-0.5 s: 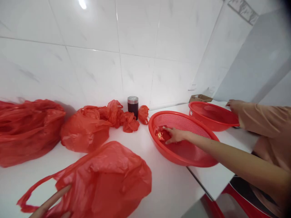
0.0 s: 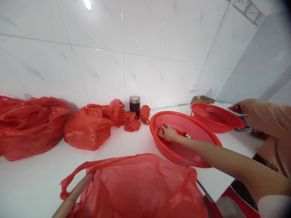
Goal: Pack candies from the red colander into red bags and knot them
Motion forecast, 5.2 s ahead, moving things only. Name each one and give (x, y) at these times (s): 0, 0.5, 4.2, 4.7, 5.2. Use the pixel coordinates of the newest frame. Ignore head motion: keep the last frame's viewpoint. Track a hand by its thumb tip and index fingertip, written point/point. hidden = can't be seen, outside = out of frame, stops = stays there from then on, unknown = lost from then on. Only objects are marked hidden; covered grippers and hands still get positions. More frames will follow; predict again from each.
red plastic bag: hidden (144, 180) hidden (111, 196) outside
handful of red wrapped candies: (161, 131) (165, 118) (120, 195) hidden hidden
right hand: (158, 133)/(161, 127) (158, 116)/(157, 117) (148, 158)/(141, 144) (149, 107)/(147, 112) (73, 154)/(80, 147)

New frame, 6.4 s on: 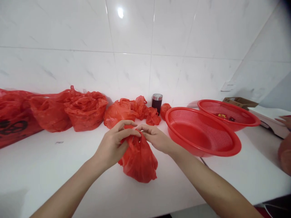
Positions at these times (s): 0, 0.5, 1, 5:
red plastic bag: (139, 159) (131, 153) (136, 163) hidden
left hand: (128, 137)/(139, 138) (85, 150)/(110, 142) (131, 147)/(134, 154) unknown
right hand: (138, 132)/(132, 135) (151, 130)/(150, 132) (138, 141)/(141, 144) unknown

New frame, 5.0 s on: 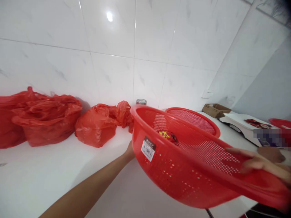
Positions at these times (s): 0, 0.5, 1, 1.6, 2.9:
red plastic bag: hidden (150, 117) (151, 120) (109, 184) (95, 209)
red plastic colander: hidden (194, 139) (188, 135) stops

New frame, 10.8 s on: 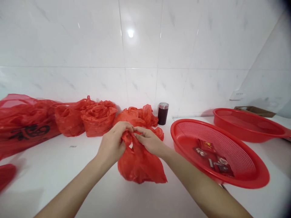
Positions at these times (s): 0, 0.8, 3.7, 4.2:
red plastic bag: (140, 162) (128, 157) hidden hidden
red plastic bag: (157, 133) (157, 133) (147, 142) (150, 144)
left hand: (125, 135)/(132, 132) (117, 144)/(121, 146) unknown

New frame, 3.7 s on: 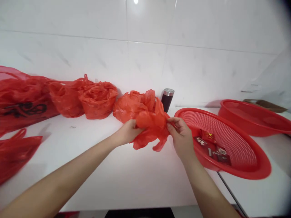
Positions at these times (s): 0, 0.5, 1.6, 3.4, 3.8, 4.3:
red plastic bag: (151, 128) (154, 131) (137, 151) (166, 164) (169, 170) (159, 165)
red-yellow and dark wrapped candies: (208, 136) (208, 136) (208, 136) (201, 124) (157, 154) (154, 159)
right hand: (169, 123)/(169, 121) (177, 123)/(180, 122) (164, 158)/(166, 159) (201, 123)/(198, 126) (161, 160)/(155, 157) (208, 138)/(205, 127)

